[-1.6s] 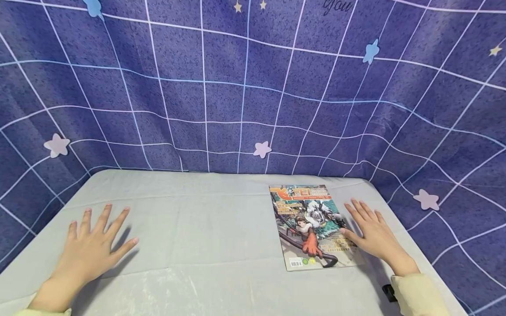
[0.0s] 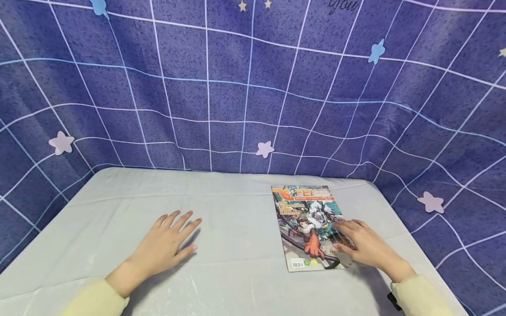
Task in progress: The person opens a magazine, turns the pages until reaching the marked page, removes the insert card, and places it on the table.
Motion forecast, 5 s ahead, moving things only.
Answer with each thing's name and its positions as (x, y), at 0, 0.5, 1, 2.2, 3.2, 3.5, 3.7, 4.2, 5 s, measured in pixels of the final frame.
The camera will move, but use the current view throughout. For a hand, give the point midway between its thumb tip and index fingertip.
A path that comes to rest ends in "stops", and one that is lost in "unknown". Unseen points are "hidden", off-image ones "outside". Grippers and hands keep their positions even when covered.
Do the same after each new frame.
left hand: (193, 233) (211, 239) (228, 244) (267, 258) (287, 263) (294, 264) stops
right hand: (329, 235) (328, 244) (327, 250) (330, 259) (335, 257) (336, 255) (338, 253) (337, 252) (338, 258)

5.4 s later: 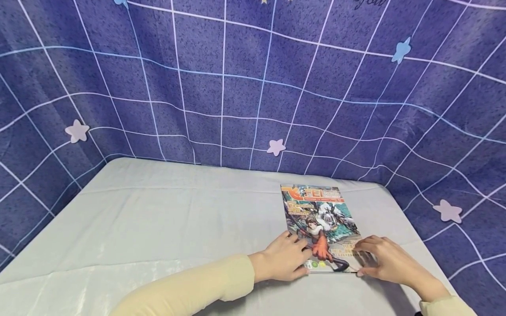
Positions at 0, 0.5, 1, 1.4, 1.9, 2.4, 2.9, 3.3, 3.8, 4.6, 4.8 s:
left hand: (305, 264) (305, 264) (305, 265) (308, 265) (308, 262) (312, 256) (311, 253) (310, 249) (308, 247) (306, 248) (303, 246)
right hand: (349, 262) (357, 256) (361, 249) (359, 244) (358, 238) (361, 230) (362, 223) (358, 229) (348, 240) (344, 253) (344, 255)

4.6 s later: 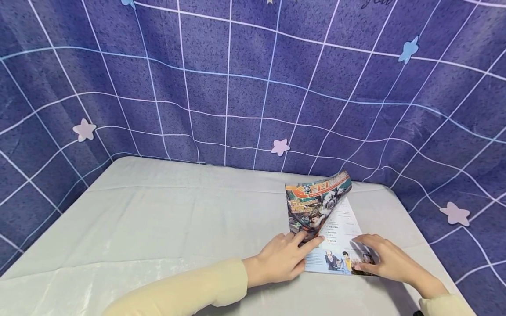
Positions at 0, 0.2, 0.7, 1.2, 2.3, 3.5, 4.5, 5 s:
illustrated comic magazine: (327, 227) (327, 227) (326, 227) (325, 227) (315, 225) (300, 224) (296, 225) (296, 225)
left hand: (310, 248) (307, 247) (301, 245) (298, 246) (294, 247) (288, 252) (289, 257) (293, 257)
right hand: (348, 254) (348, 256) (347, 258) (347, 261) (359, 255) (361, 249) (361, 241) (360, 237)

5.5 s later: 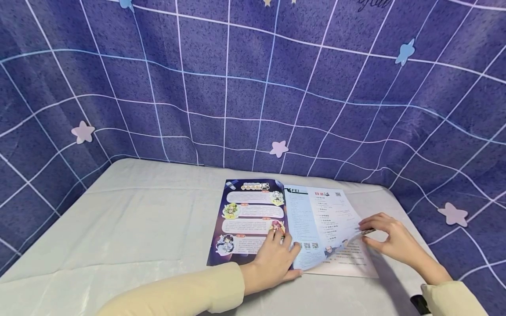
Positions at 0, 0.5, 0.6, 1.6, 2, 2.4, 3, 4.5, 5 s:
left hand: (295, 258) (296, 259) (297, 259) (297, 255) (298, 253) (300, 252) (301, 248) (299, 251) (296, 251)
right hand: (357, 234) (356, 232) (356, 231) (358, 229) (360, 222) (358, 228) (349, 242) (345, 261) (347, 265)

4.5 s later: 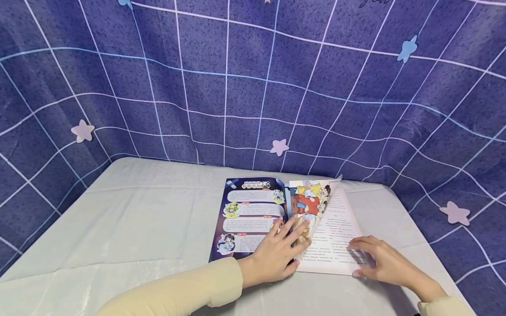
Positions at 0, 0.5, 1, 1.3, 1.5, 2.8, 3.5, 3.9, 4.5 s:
right hand: (346, 260) (348, 263) (349, 264) (349, 263) (351, 263) (357, 260) (357, 257) (359, 255) (358, 250)

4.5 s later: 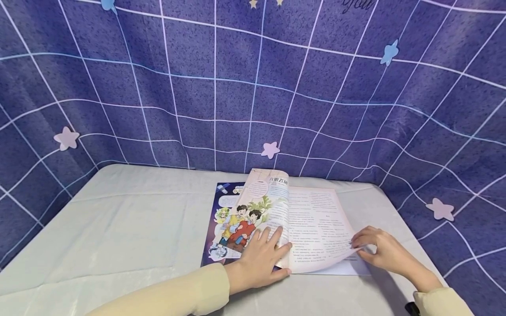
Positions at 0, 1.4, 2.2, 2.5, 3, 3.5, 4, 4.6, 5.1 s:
left hand: (286, 257) (286, 261) (290, 259) (290, 257) (289, 255) (288, 253) (290, 250) (290, 246) (291, 242)
right hand: (350, 250) (348, 236) (344, 231) (344, 231) (345, 229) (350, 219) (348, 226) (341, 239) (340, 246)

